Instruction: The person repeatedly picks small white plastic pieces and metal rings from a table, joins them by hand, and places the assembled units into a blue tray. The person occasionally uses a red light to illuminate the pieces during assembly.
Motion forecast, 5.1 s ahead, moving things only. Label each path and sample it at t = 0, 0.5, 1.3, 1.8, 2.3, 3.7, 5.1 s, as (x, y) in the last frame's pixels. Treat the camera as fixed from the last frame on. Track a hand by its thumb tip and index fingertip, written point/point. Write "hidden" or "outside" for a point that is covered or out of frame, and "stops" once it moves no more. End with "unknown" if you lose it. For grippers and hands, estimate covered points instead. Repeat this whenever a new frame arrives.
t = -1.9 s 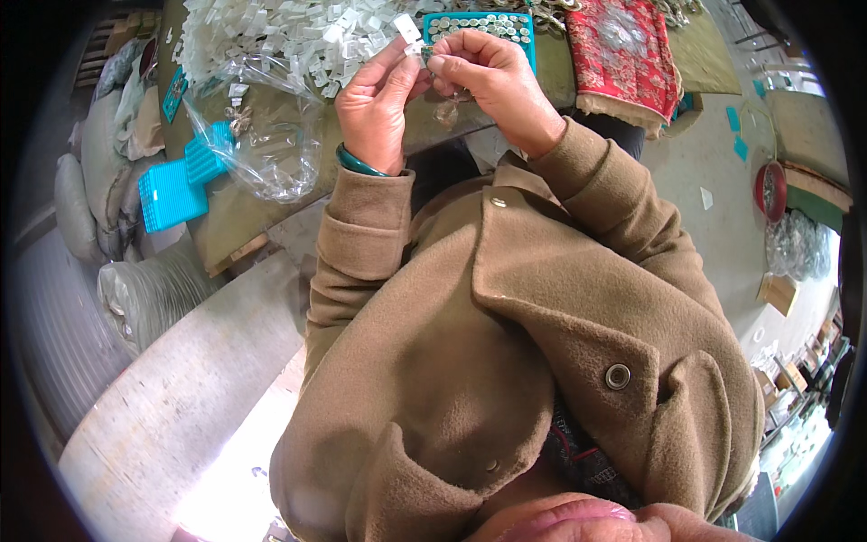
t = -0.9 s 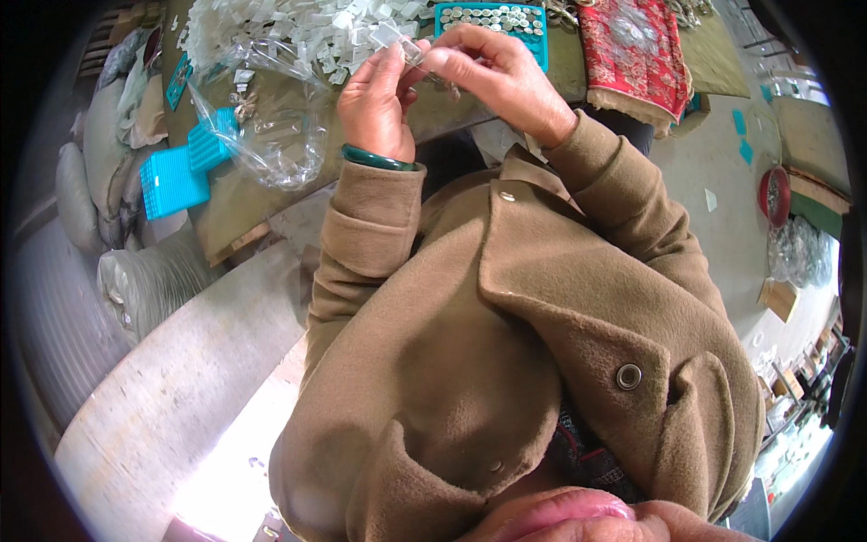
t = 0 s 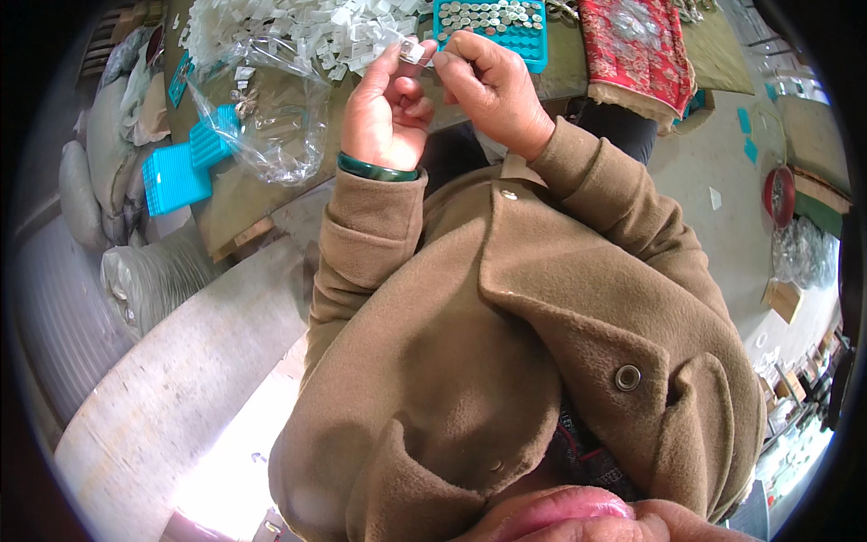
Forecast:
small white hinged plastic battery case: (409, 50) (423, 65) (487, 67) (488, 48) (489, 47) (478, 52) (498, 86)
coiled LED wire string: (431, 66) (458, 108) (518, 98) (518, 80) hidden (503, 95) (506, 124)
left hand: (386, 48)/(400, 46) (398, 65)/(426, 62) (481, 82)/(492, 76) (483, 62)/(494, 57) (490, 69)/(493, 57) (476, 71)/(482, 63) (477, 80)/(488, 78)
right hand: (434, 65)/(450, 75) (479, 89)/(470, 77) (536, 35)/(534, 20) (532, 34)/(526, 22) (503, 65)/(508, 51) (492, 59)/(488, 50) (499, 76)/(480, 65)

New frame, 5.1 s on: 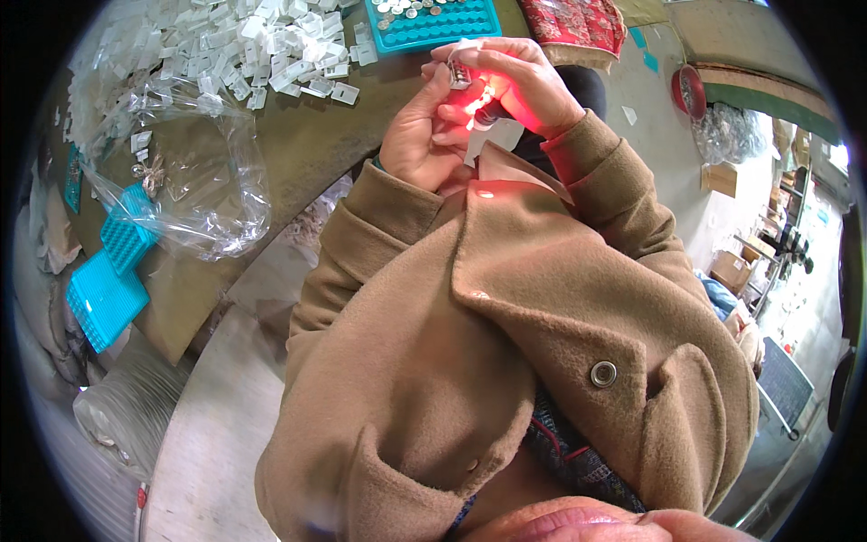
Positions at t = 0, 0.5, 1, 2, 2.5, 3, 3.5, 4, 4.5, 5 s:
small white hinged plastic battery case: (459, 68) (488, 81) (513, 73) (526, 35) (523, 47) (494, 58) (459, 23) hidden hidden hidden
coiled LED wire string: (478, 106) (507, 124) (519, 111) (522, 95) (514, 112) (492, 117) (474, 78) (478, 65) (462, 91) (454, 107)
left hand: (431, 66)/(443, 62) (464, 72)/(488, 80) (515, 74)/(520, 69) (512, 27)/(526, 34) (496, 39)/(520, 46) (470, 45)/(491, 53) (456, 14)/(463, 20) (450, 16)/(450, 19) (443, 22)/(452, 27) (433, 33)/(442, 37)
right hand: (467, 56)/(433, 49) (493, 93)/(481, 70) (577, 25)/(574, 18) (574, 25)/(560, 19) (544, 50)/(537, 42) (515, 54)/(513, 49) outside outside outside outside

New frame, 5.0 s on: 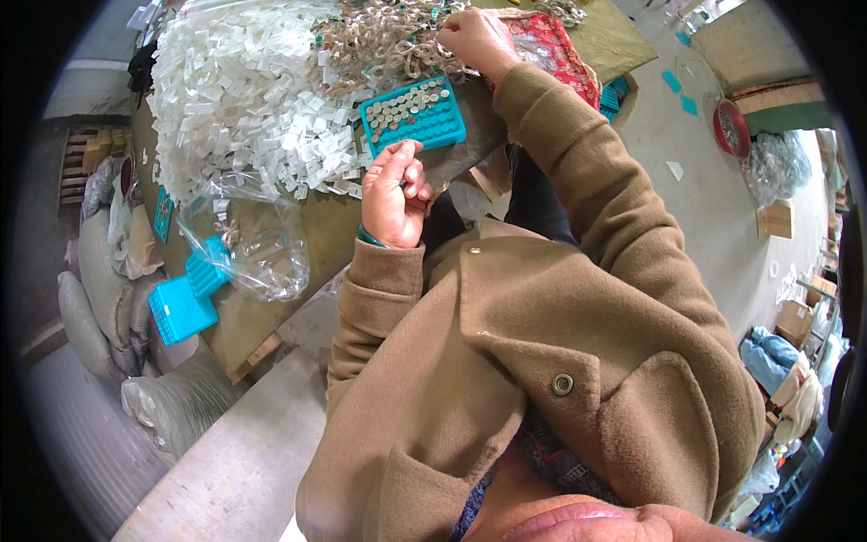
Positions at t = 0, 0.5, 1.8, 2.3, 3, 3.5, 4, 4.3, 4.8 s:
coiled LED wire string: (428, 201) (431, 201) hidden (422, 230) (392, 251) (371, 266) (401, 243) (400, 239) hidden
coiled LED wire string: hidden (428, 35) (414, 159) (416, 173) (416, 210) (413, 220) (424, 213) stops
small white hinged plastic battery case: hidden hidden hidden hidden (318, 204) (365, 210) (372, 183) (375, 171) (381, 154)
left hand: (405, 144)/(414, 145) (402, 150)/(410, 153) (407, 168)/(406, 168) (409, 189)/(411, 186) (321, 205)/(320, 208) (352, 210)/(356, 210) (373, 190)/(384, 175) (382, 184)/(385, 166) (384, 174)/(374, 154)
right hand: (443, 32)/(450, 35) (436, 29)/(439, 27) (424, 151)/(420, 141) (416, 165)/(417, 162) (408, 187)/(411, 186) (387, 201)/(389, 196) (402, 175)/(403, 179) (405, 171)/(407, 176) (399, 171)/(398, 172)

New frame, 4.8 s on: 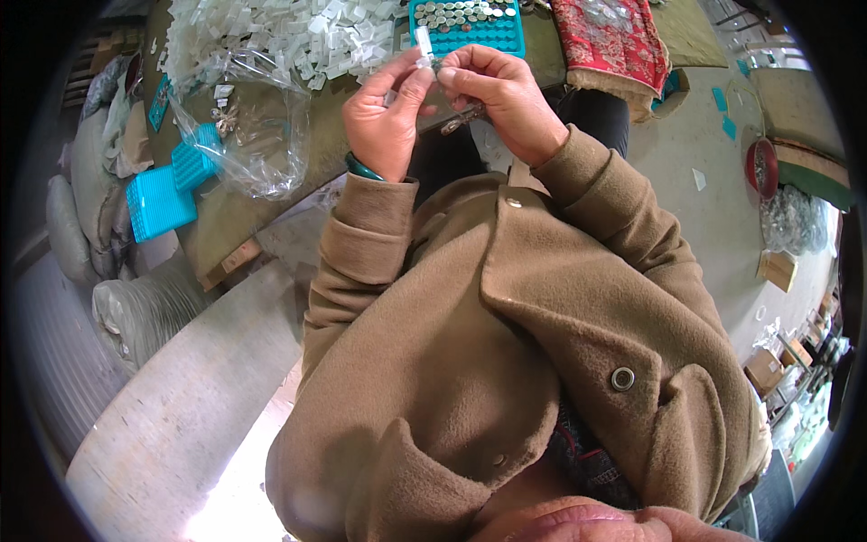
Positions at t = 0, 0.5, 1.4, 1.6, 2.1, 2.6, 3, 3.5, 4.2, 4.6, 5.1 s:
small white hinged plastic battery case: (390, 98) (392, 105) (397, 118) (391, 116) (405, 119) (429, 115) (421, 106) (414, 107) (403, 108) (400, 110) hidden
coiled LED wire string: (459, 118) (462, 119) (467, 110) (459, 110) (455, 85) (474, 98) (471, 82) (462, 96) (451, 99) (444, 92) (456, 103)
small white hinged plastic battery case: (425, 50) (437, 49) (402, 64) (403, 67) (409, 68) (432, 72) (428, 53) (435, 50) (408, 59) (402, 57) (427, 55)
left hand: (424, 71)/(416, 49) (426, 68)/(426, 43) (394, 66)/(410, 58) (384, 68)/(403, 59) (406, 76)/(416, 71) (436, 82)/(443, 75) (431, 70)/(440, 60) (435, 69)/(441, 59) (401, 69)/(409, 68) (398, 68)/(407, 68) (430, 76)/(435, 67)
right hand: (444, 70)/(441, 73) (447, 76)/(447, 77) (449, 78)/(441, 67) (445, 80)/(445, 71) (483, 43)/(482, 32) (467, 28)/(468, 20) (467, 28)/(465, 18) (449, 58)/(453, 44) (427, 33)/(422, 26) (435, 35)/(432, 30) (442, 62)/(433, 54)

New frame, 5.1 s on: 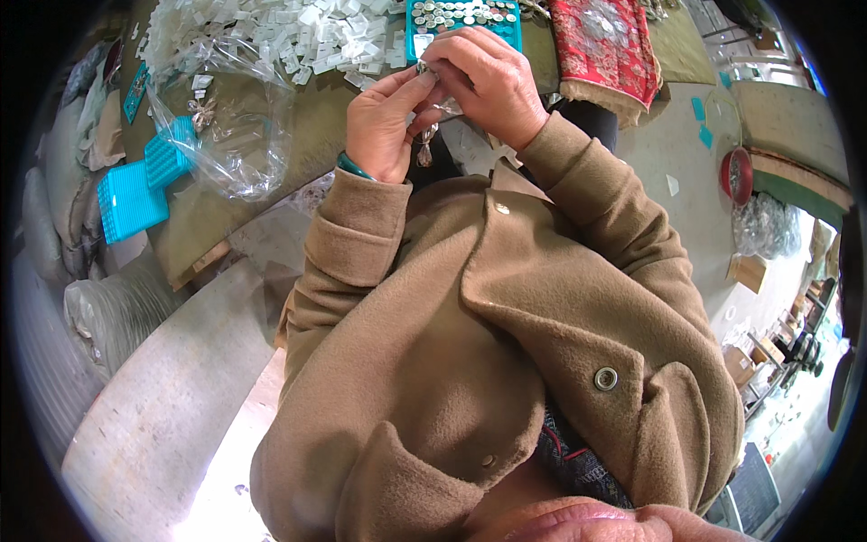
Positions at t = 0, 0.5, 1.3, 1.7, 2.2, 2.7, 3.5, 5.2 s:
small white hinged plastic battery case: hidden hidden (441, 126) (458, 120) (489, 125) (504, 117) (483, 111) (224, 84)
coiled LED wire string: (425, 150) (427, 145) (477, 182) (501, 168) (500, 164) (502, 142) (506, 157) hidden
coiled LED wire string: (448, 107) (465, 117) (492, 133) (503, 119) (546, 108) (525, 147) (508, 129) hidden
small white hinged plastic battery case: (423, 56) (439, 57) (472, 72) (481, 67) (519, 97) (531, 88) (510, 63) hidden
left hand: (425, 78)/(428, 69) (434, 81)/(432, 63) (443, 76)/(461, 74) (452, 59)/(479, 64) (510, 88)/(516, 90) (530, 82)/(543, 90) (488, 53)/(509, 61) (242, 64)/(234, 64)
right hand: (438, 64)/(431, 55) (449, 64)/(450, 49) (476, 57)/(446, 58) (483, 90)/(465, 47) (539, 108)/(530, 74) (559, 40)/(561, 33) (553, 59)/(539, 53) outside

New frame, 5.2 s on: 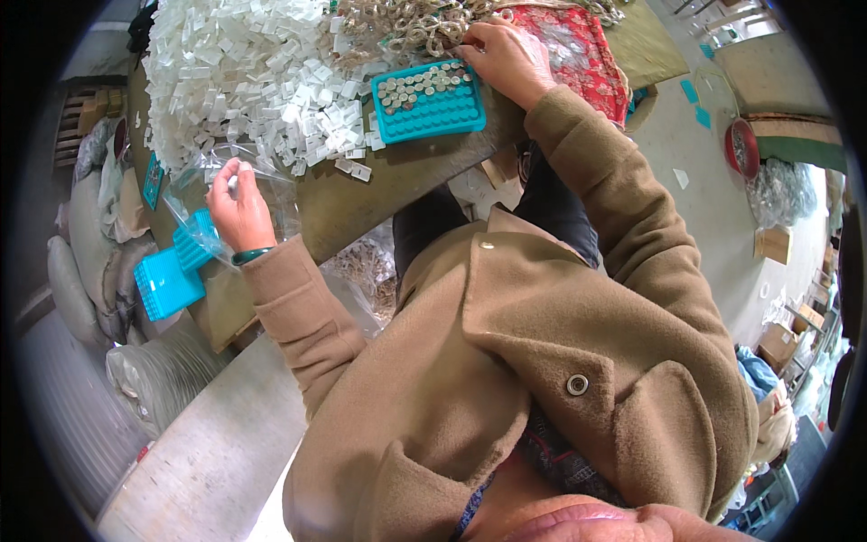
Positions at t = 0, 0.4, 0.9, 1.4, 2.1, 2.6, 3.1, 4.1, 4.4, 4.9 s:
small white hinged plastic battery case: (233, 182) (232, 209) stops
coiled LED wire string: hidden (472, 54) (432, 138) (438, 129) (428, 173) (432, 200) (414, 181) (446, 204) (446, 197) (444, 152)
small white hinged plastic battery case: (354, 168) (354, 168) (354, 168) (354, 168) (354, 168) (336, 177) (412, 191) (408, 143) (417, 139) (399, 153)
left hand: (243, 164)/(237, 163) (318, 135)/(315, 119) (410, 117)/(417, 107) (428, 136)/(426, 134) (325, 157)/(326, 157) (344, 177)/(332, 183) (413, 198)/(421, 197) (411, 161)/(401, 135) (413, 159)/(406, 133) (396, 155)/(403, 145)
right hand: (459, 47)/(471, 39) (466, 37)/(467, 26) (449, 114)/(441, 104) (437, 123)/(436, 114) (441, 141)/(440, 140) (421, 173)/(424, 172) (428, 190)/(425, 180) (432, 160)/(429, 161) (427, 162)/(425, 161) (428, 169)/(416, 150)

